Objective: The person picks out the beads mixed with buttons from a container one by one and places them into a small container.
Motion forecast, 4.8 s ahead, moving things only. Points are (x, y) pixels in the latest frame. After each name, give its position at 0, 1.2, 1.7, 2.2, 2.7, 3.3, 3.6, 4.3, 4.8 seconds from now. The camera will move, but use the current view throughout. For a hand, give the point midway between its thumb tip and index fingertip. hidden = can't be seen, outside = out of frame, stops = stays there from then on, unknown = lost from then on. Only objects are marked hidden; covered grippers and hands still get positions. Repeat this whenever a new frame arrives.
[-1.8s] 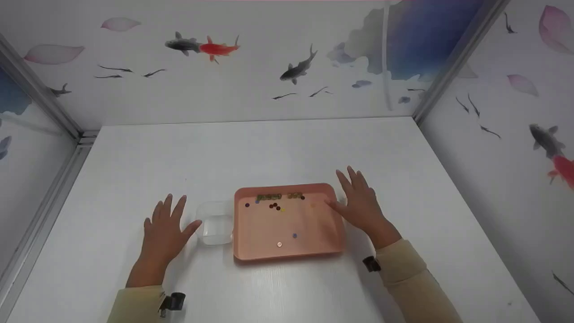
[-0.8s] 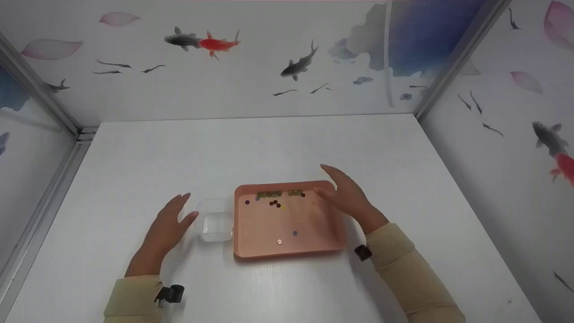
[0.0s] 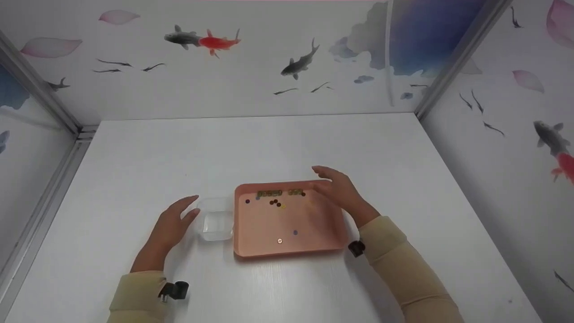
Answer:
right hand: (315, 176) (310, 179) (309, 180) (310, 181) (307, 179) (303, 182) (303, 185) (303, 189) (304, 191)

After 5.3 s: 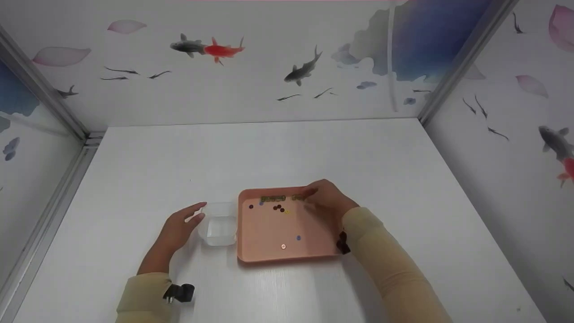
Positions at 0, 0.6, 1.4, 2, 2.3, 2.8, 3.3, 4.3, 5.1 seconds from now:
small yellow-green bead: hidden hidden (304, 197) (304, 197) (302, 197) (300, 197) (294, 198) (273, 198) (259, 201)
right hand: (308, 198) (308, 200) (308, 198) (307, 197) (305, 197) (304, 196) (298, 195) (277, 196) (261, 198)

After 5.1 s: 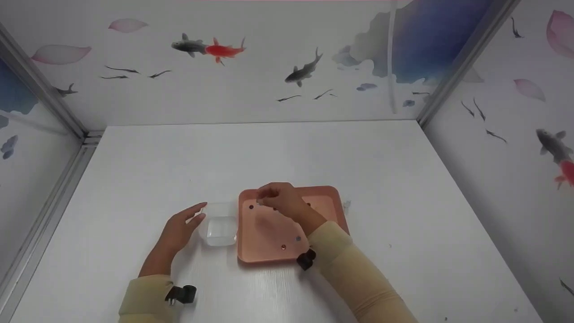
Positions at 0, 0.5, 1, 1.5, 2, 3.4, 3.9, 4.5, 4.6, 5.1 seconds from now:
small yellow-green bead: (260, 201) (249, 202) (240, 204) (233, 207) (226, 211) (219, 217) (218, 217) hidden hidden hidden
right hand: (262, 198) (251, 200) (244, 202) (237, 207) (229, 210) (222, 216) (222, 217) (217, 215) stops

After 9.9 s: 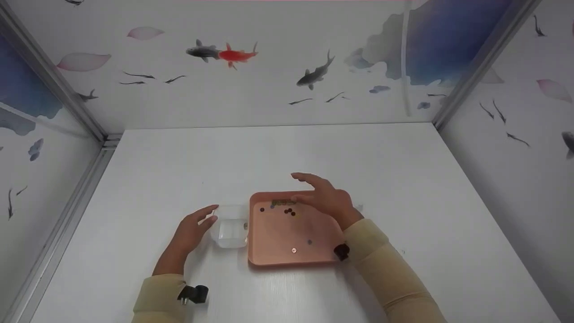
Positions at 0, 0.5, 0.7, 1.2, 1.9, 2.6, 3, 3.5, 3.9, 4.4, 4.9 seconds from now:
right hand: (296, 188) (299, 187) (301, 187) (304, 189) (307, 191) (311, 195) (312, 202) stops

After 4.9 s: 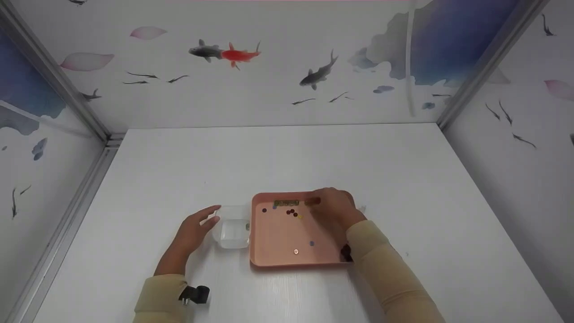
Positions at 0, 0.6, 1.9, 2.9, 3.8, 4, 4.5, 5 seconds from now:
small yellow-green bead: hidden (314, 202) (313, 198) (304, 197) (294, 199) (290, 200) (280, 202) (274, 205)
right hand: (314, 203) (313, 203) (314, 201) (305, 195) (293, 197) (290, 199) (282, 199) (275, 202)

